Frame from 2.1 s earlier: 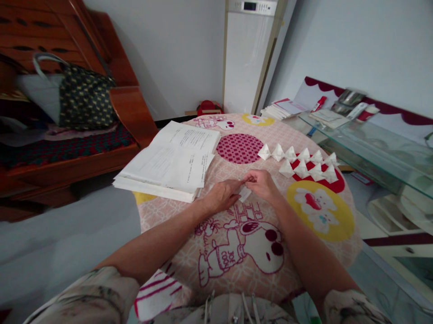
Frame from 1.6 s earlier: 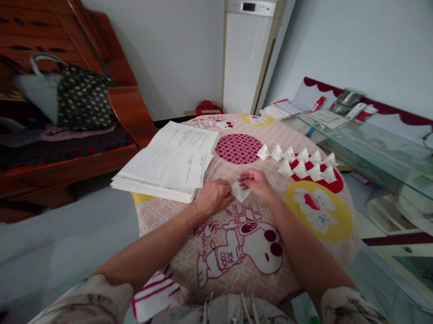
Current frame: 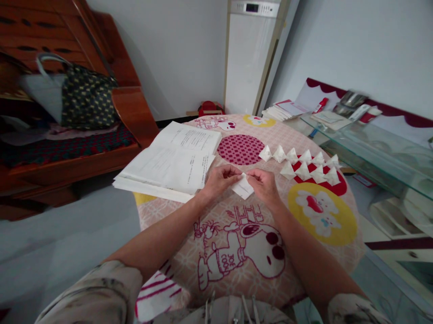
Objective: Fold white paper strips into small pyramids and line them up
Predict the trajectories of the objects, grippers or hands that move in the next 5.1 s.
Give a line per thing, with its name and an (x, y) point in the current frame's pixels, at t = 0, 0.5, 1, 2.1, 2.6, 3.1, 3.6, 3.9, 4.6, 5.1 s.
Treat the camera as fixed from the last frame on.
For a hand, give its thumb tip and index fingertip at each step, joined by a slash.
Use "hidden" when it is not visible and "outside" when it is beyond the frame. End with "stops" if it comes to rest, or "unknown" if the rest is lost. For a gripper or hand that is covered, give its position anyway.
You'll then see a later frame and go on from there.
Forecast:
small folded white paper: (244, 187) (237, 191) (240, 181) (239, 183) (237, 181) (241, 191) (245, 182) (243, 184) (240, 190) (239, 190)
left hand: (244, 177)/(240, 177) (237, 177)/(232, 181) (239, 174)/(236, 177) (239, 179)/(236, 175) (236, 177)/(232, 173) (241, 186)/(241, 174) (241, 185)/(241, 175) (242, 179)/(239, 181) (234, 188)/(233, 186) (230, 190)/(234, 187)
right hand: (247, 177)/(244, 179) (244, 184)/(245, 188) (242, 181)/(243, 185) (243, 177)/(242, 184) (239, 190)/(242, 195) (241, 183)/(243, 187) (248, 176)/(247, 180) (246, 178)/(245, 182) (244, 186)/(246, 189) (246, 192)/(247, 191)

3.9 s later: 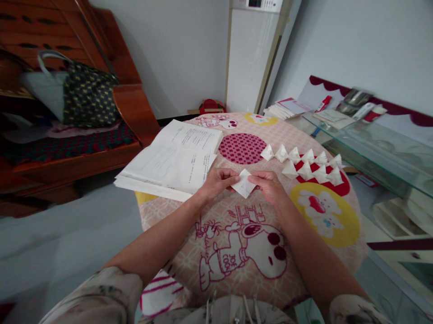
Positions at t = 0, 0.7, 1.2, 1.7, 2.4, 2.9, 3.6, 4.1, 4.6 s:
small folded white paper: (244, 184) (241, 190) stops
left hand: (244, 179)/(241, 181) (236, 188)/(234, 185) (231, 190)/(235, 187) (232, 190)/(236, 185) (231, 190)/(237, 183) (231, 190)/(234, 188) (232, 191)/(242, 190) (239, 199)/(239, 200) (242, 204)/(238, 202)
right hand: (248, 178)/(247, 181) (246, 186)/(247, 189) (248, 192)/(249, 191) (249, 192)/(249, 191) (249, 192)/(244, 187) (251, 191)/(251, 193) (252, 194)/(249, 197) (256, 193)/(252, 195) (250, 186)/(255, 194)

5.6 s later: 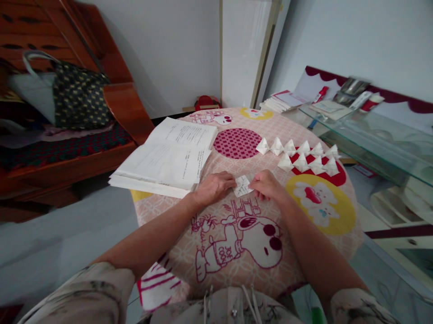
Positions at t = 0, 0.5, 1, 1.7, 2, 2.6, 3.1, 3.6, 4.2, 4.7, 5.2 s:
small folded white paper: (242, 186) (238, 191) (238, 192) (237, 192) (237, 191) (237, 191) (237, 191) (238, 191) (237, 192) stops
left hand: (231, 186)/(235, 190) (233, 190)/(237, 188) (231, 189)/(237, 187) (228, 191)/(232, 181) (226, 189)/(231, 182) (229, 185)/(227, 189) (228, 184)/(227, 189) (228, 184)/(227, 187) (228, 184)/(227, 187) (228, 185)/(226, 188) (226, 188)/(223, 190)
right hand: (250, 188)/(252, 191) (243, 196)/(250, 201) (243, 187)/(246, 189) (241, 187)/(247, 192) (242, 187)/(246, 191) (242, 186)/(245, 191) (240, 185)/(244, 189) (248, 186)/(249, 189) (245, 188)/(244, 189) (235, 187)/(233, 187) (234, 190)/(233, 188)

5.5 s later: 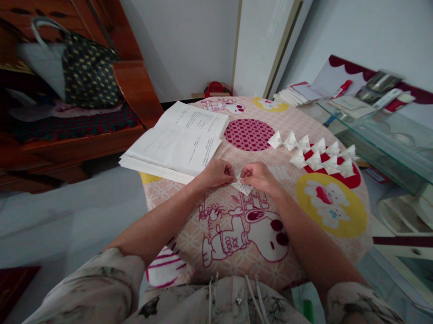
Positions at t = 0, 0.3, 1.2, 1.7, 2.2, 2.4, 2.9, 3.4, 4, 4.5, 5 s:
small folded white paper: (242, 185) (241, 185) (241, 184) (243, 184) (250, 178) (250, 175) (245, 176) (242, 177) (242, 181) (243, 186) (244, 186)
left hand: (235, 181)/(231, 181) (234, 182)/(231, 181) (230, 184)/(232, 181) (236, 179)/(235, 180) (247, 178)/(246, 171) (247, 174)/(246, 168) (247, 168)/(242, 168) (244, 165)/(239, 167) (244, 171)/(240, 172) (249, 177)/(244, 177) (249, 176)/(245, 177)
right hand: (242, 182)/(241, 179) (241, 182)/(240, 180) (246, 182)/(243, 181) (247, 182)/(247, 180) (248, 173)/(249, 177) (250, 172)/(250, 175) (248, 177)/(250, 183) (247, 174)/(245, 182) (249, 172)/(247, 182) (246, 176)/(250, 183) (248, 175)/(252, 183)

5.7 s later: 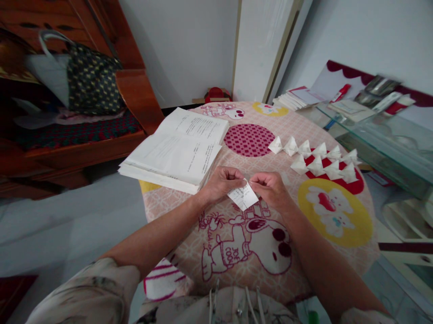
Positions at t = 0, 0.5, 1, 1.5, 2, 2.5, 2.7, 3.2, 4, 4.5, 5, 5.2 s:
small folded white paper: (244, 194) (243, 193) (242, 188) (241, 190) (243, 193) (243, 184) (244, 186) (244, 187) (242, 177) (247, 181) (241, 190) (247, 180)
left hand: (249, 184)/(243, 185) (249, 182)/(242, 183) (244, 175)/(239, 178) (245, 178)/(239, 181) (247, 179)/(240, 184) (243, 171)/(235, 179) (244, 173)/(236, 182) (243, 174)/(235, 182) (242, 171)/(236, 178) (247, 178)/(243, 184) (244, 174)/(240, 187) (233, 162)/(237, 167)
right hand: (249, 185)/(253, 192) (248, 182)/(251, 190) (244, 181)/(247, 180) (245, 184)/(247, 190) (245, 184)/(249, 189) (242, 180)/(244, 176) (242, 178)/(245, 170) (243, 182)/(244, 170) (245, 181)/(246, 186) (250, 182)/(254, 192) (246, 187)/(251, 196) (253, 178)/(255, 187)

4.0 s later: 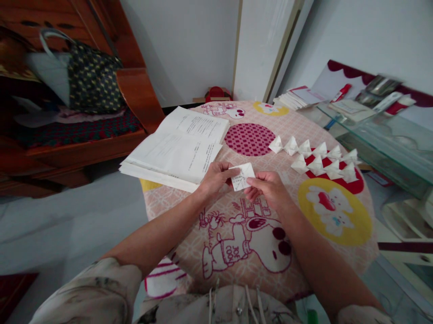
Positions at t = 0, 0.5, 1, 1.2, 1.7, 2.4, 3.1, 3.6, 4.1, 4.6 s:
small folded white paper: (242, 176) (247, 180) (241, 189) (248, 179) (242, 176) (245, 190) (247, 195) (249, 192) (247, 187) (245, 186)
left hand: (242, 170)/(236, 177) (247, 177)/(243, 183) (244, 173)/(240, 186) (234, 161)/(238, 166) (245, 169)/(246, 167) (240, 184)/(243, 178) (243, 203)/(251, 196) (244, 196)/(242, 201) (241, 187)/(238, 191) (241, 185)/(236, 189)
right hand: (245, 180)/(246, 185) (251, 181)/(254, 191) (246, 186)/(251, 195) (254, 177)/(255, 187) (243, 182)/(240, 176) (254, 187)/(254, 187) (259, 193)/(253, 197) (253, 198)/(256, 201) (255, 192)/(258, 197) (255, 190)/(258, 193)

